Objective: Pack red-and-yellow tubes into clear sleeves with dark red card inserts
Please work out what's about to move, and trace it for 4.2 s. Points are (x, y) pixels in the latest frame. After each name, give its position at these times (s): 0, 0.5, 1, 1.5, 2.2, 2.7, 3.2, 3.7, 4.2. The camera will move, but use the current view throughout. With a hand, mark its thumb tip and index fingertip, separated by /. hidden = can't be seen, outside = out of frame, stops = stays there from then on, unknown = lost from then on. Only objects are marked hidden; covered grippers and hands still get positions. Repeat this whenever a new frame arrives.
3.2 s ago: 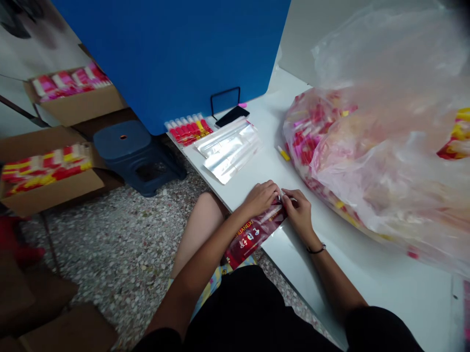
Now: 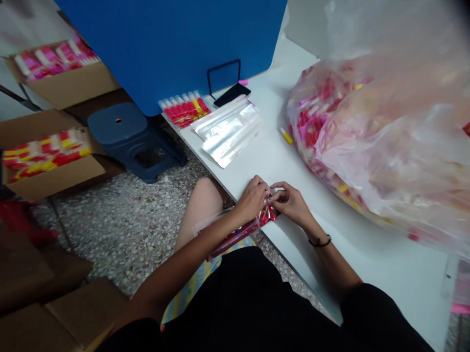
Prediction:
clear sleeve with dark red card: (239, 228) (251, 237) (250, 237) (250, 237) (256, 214) (253, 213) (245, 207) (246, 208) (240, 205)
red tube with white cap: (269, 209) (277, 207) (274, 204) (273, 205) (277, 199) (278, 201) (272, 202) (272, 204) (267, 204)
left hand: (267, 191)/(270, 196) (271, 193)/(272, 195) (270, 193)/(270, 194) (271, 192)/(269, 194) (262, 199)/(266, 194) (274, 205)/(271, 189) (275, 208)/(271, 184) (278, 209)/(272, 184) (272, 208)/(269, 183)
right hand: (269, 203)/(271, 190) (275, 198)/(277, 194) (271, 205)/(273, 192) (276, 211)/(272, 202) (279, 200)/(281, 196) (283, 201)/(285, 203) (274, 198)/(276, 199) (275, 202)/(281, 198) (270, 203)/(269, 184)

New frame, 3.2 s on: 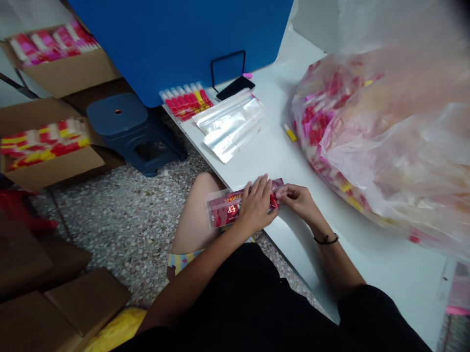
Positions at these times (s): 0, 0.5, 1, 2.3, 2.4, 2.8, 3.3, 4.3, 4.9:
clear sleeve with dark red card: (245, 203) (245, 204) (240, 201) (233, 204) stops
red tube with white cap: (272, 199) (272, 201) (267, 201) (259, 200) stops
yellow tube with white cap: (290, 132) (290, 132) (290, 132) (273, 192) (272, 190) (288, 189) (273, 191) (269, 193) (265, 195)
left hand: (275, 206)/(272, 181) (278, 207)/(273, 181) (273, 205)/(270, 180) (271, 205)/(260, 178) stops
right hand: (275, 195)/(277, 196) (276, 199)/(281, 195) (270, 200)/(270, 181) (267, 186)/(272, 186) (267, 187)/(271, 187) (281, 183)/(281, 173) (273, 185)/(270, 177) (270, 180)/(265, 178) (264, 192)/(266, 192)

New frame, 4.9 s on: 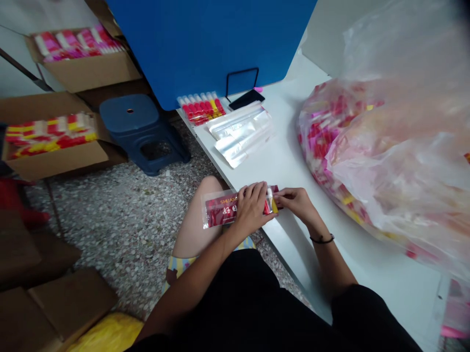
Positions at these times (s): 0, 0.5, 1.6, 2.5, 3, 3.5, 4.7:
clear sleeve with dark red card: (242, 207) (239, 206) (238, 201) (253, 200) (256, 201) (254, 203) (249, 201)
left hand: (277, 212)/(268, 184) (276, 211)/(267, 183) (268, 205)/(272, 188) (266, 208)/(264, 186) (260, 198)/(262, 195) (276, 212)/(268, 185) (269, 213)/(273, 189)
right hand: (271, 198)/(272, 198) (272, 203)/(275, 204) (270, 196)/(272, 202) (293, 195)/(291, 195) (282, 201)/(285, 189) (281, 202)/(283, 189) (279, 207)/(277, 191)

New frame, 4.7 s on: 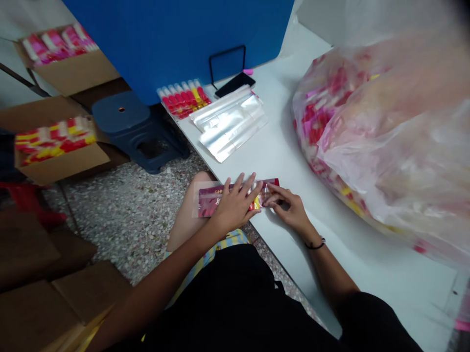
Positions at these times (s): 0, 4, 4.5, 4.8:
yellow tube with white cap: (256, 200) (264, 190) (262, 194) (261, 195)
left hand: (259, 209)/(262, 184) (256, 178)/(259, 169) (258, 184)/(264, 177) (258, 186)/(265, 178)

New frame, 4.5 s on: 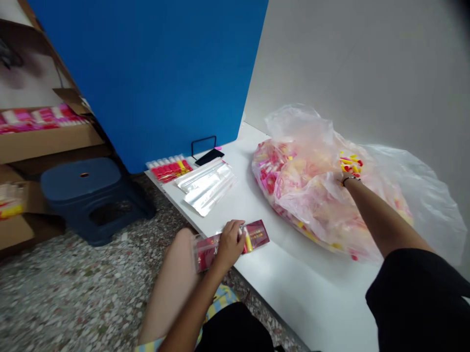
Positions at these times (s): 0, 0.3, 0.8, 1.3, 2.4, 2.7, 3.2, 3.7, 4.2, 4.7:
yellow tube with white cap: hidden hidden (303, 206) (269, 215) (263, 229) (263, 225) (273, 218) (260, 234) stops
yellow tube with white cap: hidden hidden (306, 223) hidden (281, 218) stops
left hand: (243, 231)/(246, 225) (243, 233)/(247, 225) (256, 255)/(253, 224) (253, 251)/(245, 221) (254, 250)/(247, 223) stops

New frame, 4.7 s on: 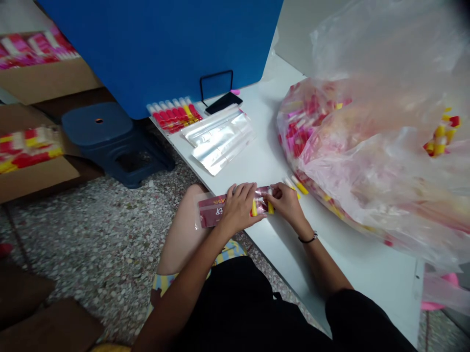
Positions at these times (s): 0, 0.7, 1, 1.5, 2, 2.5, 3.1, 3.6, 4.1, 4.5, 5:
clear sleeve with dark red card: (235, 207) (235, 206) (235, 207) (231, 208) (239, 214) (240, 217) stops
yellow tube with white cap: (293, 188) (293, 188) (293, 188) (293, 188) (293, 188) (293, 188) (293, 188) (293, 188) (292, 185) (282, 183) (269, 198)
right hand: (264, 193)/(269, 191) (271, 192)/(274, 188) (267, 192)/(269, 191) (267, 198)/(272, 185) (270, 193)/(275, 182) (265, 195)/(265, 187) (265, 192)/(273, 179) (260, 196)/(266, 177) (292, 189)/(290, 182) (285, 181)/(287, 175) (269, 190)/(266, 188)

